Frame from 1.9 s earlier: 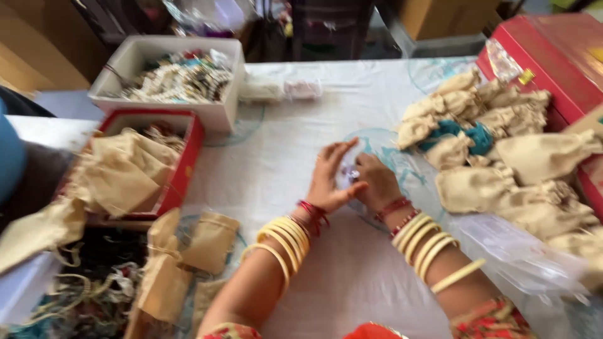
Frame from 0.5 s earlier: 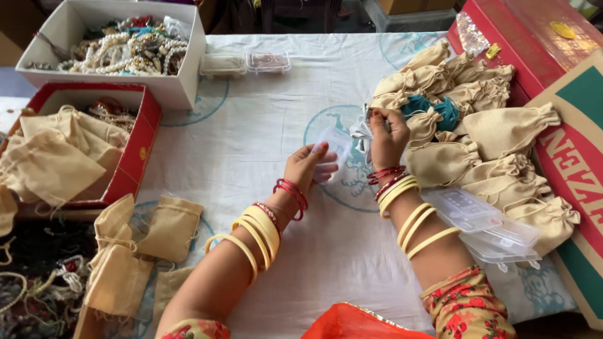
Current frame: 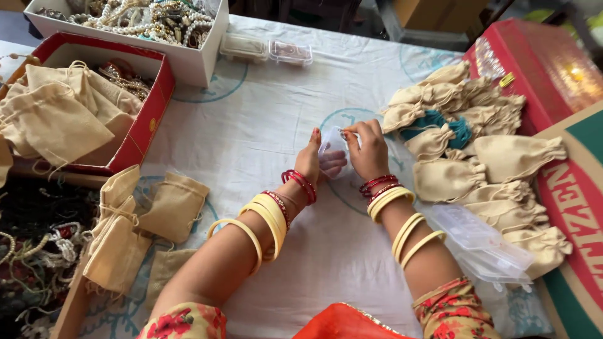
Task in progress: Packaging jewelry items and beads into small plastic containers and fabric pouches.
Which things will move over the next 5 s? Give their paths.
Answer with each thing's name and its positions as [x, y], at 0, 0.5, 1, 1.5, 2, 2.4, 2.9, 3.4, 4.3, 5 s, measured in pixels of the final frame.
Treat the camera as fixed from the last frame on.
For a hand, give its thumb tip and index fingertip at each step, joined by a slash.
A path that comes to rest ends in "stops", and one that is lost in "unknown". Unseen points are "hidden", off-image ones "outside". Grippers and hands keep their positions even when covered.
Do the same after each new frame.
small clear plastic container: [331, 149] [328, 144] [335, 152] [332, 156] [338, 155] [327, 156] [341, 148] [335, 137] [329, 137] [334, 133]
white wiping cloth: [345, 135] [326, 166] [357, 144] [330, 147] [360, 137] [327, 149] [366, 143] [314, 151] [310, 158] [316, 156]
left hand: [313, 130]/[330, 144] [314, 132]/[327, 147] [318, 132]/[330, 143] [319, 126]/[331, 154] [332, 136]/[332, 148] [316, 126]/[321, 142] [342, 171]/[327, 140] [317, 128]/[330, 128] [316, 130]/[340, 128] [319, 130]/[338, 129]
right hand: [344, 135]/[346, 133] [324, 152]/[325, 149] [355, 133]/[357, 133] [332, 138]/[331, 137] [364, 130]/[366, 131] [326, 140]/[330, 136] [360, 137]/[364, 135] [318, 154]/[322, 150] [314, 159]/[319, 156] [316, 160]/[321, 157]

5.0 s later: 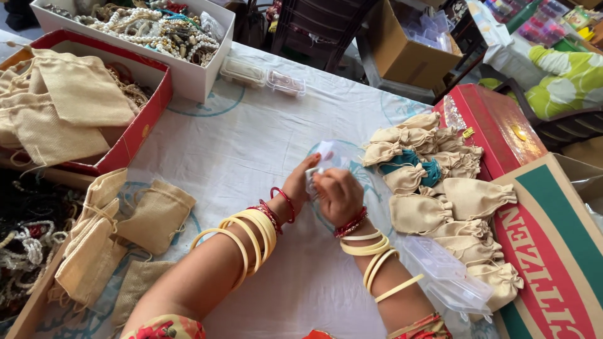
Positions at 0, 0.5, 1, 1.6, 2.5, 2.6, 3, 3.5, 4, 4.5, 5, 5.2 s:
small clear plastic container: [326, 160] [314, 161] [329, 175] [328, 168] [301, 173] [307, 174] [312, 178] [285, 165] [278, 163] [325, 188] stops
white wiping cloth: [313, 179] [321, 175] [345, 161] [352, 170] [300, 192] [299, 185] [323, 172] [298, 192] [319, 175] hidden hidden hidden
left hand: [313, 155]/[329, 156] [302, 149]/[321, 150] [324, 158]/[334, 160] [316, 152]/[336, 153] [313, 150]/[338, 155] [324, 161]/[340, 151] [327, 163]/[334, 142] [294, 141]/[301, 123] [285, 133]/[311, 130] [317, 156]/[338, 152] [308, 150]/[322, 135] [307, 154]/[322, 139]
right hand: [313, 182]/[318, 180] [326, 171]/[329, 167] [344, 157]/[350, 156] [350, 164]/[350, 162] [302, 200]/[294, 200] [304, 194]/[297, 192] [324, 170]/[329, 163] [299, 191]/[298, 184] [322, 179]/[323, 175] [332, 168]/[335, 164] [318, 181]/[318, 173] [309, 188]/[307, 176]

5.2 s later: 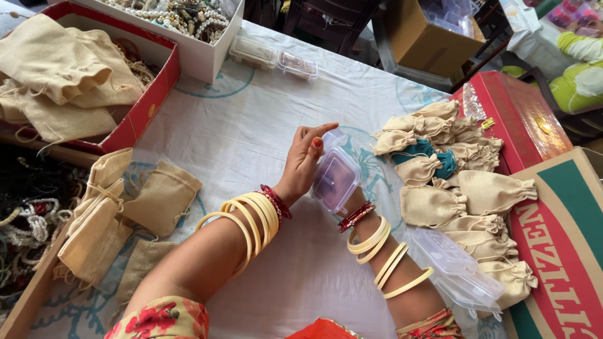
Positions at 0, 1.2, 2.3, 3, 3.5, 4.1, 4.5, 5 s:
small clear plastic container: [334, 174] [324, 180] [338, 177] [311, 168] [330, 178] stops
small filled beige drawstring pouch: [417, 169] [417, 169] [420, 164] [336, 172] [333, 174] stops
left hand: [318, 139]/[334, 123] [330, 146]/[347, 174] [339, 167]/[342, 148] [301, 168]/[315, 145] [327, 186]/[326, 154] [322, 182]/[332, 163] [334, 186]/[341, 169] [327, 182]/[338, 168]
right hand: [319, 175]/[317, 162] [369, 146]/[363, 132] [422, 161]/[438, 152] [354, 171]/[358, 163] [349, 170]/[348, 165] [357, 177]/[364, 181] [346, 192]/[356, 191] [368, 167]/[365, 168]

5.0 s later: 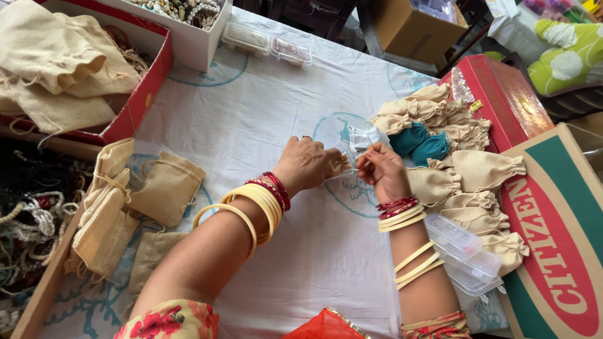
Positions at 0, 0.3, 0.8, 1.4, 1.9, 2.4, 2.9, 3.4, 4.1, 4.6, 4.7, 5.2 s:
small clear plastic container: [334, 168] [330, 166] [330, 166] [328, 161] [332, 169] [337, 168] [331, 170] [319, 100] [328, 59] [333, 63] stops
small filled beige drawstring pouch: [335, 164] [334, 163] [330, 167] [330, 167] [334, 170] [337, 166] [332, 170] [319, 100] [328, 59] [333, 63] stops
left hand: [329, 170]/[339, 156] [333, 174]/[326, 140] [315, 127]/[308, 105] [310, 111]/[312, 117] [324, 178]/[317, 164] [319, 185]/[320, 168] [296, 115]/[289, 112] [288, 111]/[284, 110] [288, 112]/[283, 113] [289, 111]/[284, 112] [290, 112]/[285, 112] [285, 124]/[280, 120]
right hand: [369, 153]/[366, 154] [349, 158]/[345, 149] [355, 157]/[352, 146] [383, 152]/[389, 133] [360, 178]/[355, 172] [350, 183]/[350, 164] [335, 188]/[339, 163] [313, 118]/[322, 86] [331, 71]/[332, 48] [341, 69]/[349, 34] [352, 76]/[357, 46] [419, 175]/[425, 153]

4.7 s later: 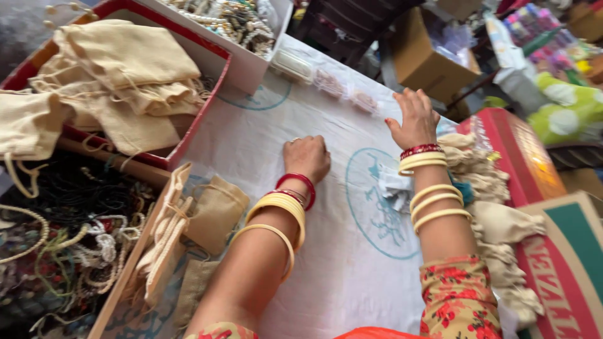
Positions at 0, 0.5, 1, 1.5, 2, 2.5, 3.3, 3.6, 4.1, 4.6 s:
white wiping cloth: [395, 188] [395, 188] [395, 188] [395, 188] [395, 188] [405, 192] [385, 219] [403, 217] [398, 220] [395, 216]
small clear plastic container: [471, 288] [471, 288] [461, 265] [387, 217] [365, 231] [396, 228] [375, 210] [375, 219] [371, 228] [374, 227]
left hand: [326, 153]/[321, 151] [319, 163]/[314, 158] [333, 169]/[323, 164] [381, 187]/[380, 192] [362, 185]/[362, 181] [404, 218]/[389, 204] [373, 184]/[373, 201] [375, 183]/[377, 210] [376, 185]/[367, 194] [372, 184]/[376, 211]
right hand: [386, 123]/[395, 97] [446, 228]/[451, 206] [452, 288]/[465, 245] [382, 243]/[409, 208] [371, 260]/[379, 242] [397, 212]/[407, 194] [390, 243]/[385, 238] [409, 225]/[409, 209] [401, 222]/[402, 209] [398, 215]/[397, 204]

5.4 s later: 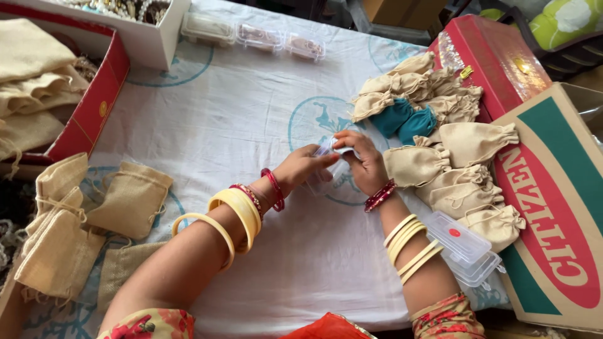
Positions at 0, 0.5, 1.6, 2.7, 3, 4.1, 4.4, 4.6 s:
white wiping cloth: [339, 149] [312, 169] [344, 166] [352, 154] [352, 156] [354, 154] stops
small clear plastic container: [326, 168] [315, 157] [321, 172] [316, 157] stops
flat empty beige pouch: hidden [221, 157] [221, 157] [208, 194] [174, 196] [168, 291] [56, 72] [17, 63]
bunch of empty beige pouches: [76, 224] [76, 224] [76, 224] [76, 224] [76, 224] [151, 299] [45, 76] [16, 64]
left hand: [332, 147]/[332, 158] [310, 130]/[319, 144] [320, 131]/[325, 145] [209, 168]/[196, 141] [158, 183]/[149, 177] [158, 272]/[153, 222] [48, 56]/[25, 13] [24, 41]/outside
right hand: [346, 153]/[338, 145] [323, 189]/[309, 189] [341, 174]/[344, 165] [347, 161]/[351, 154] [345, 162]/[349, 155] [349, 162]/[353, 155] stops

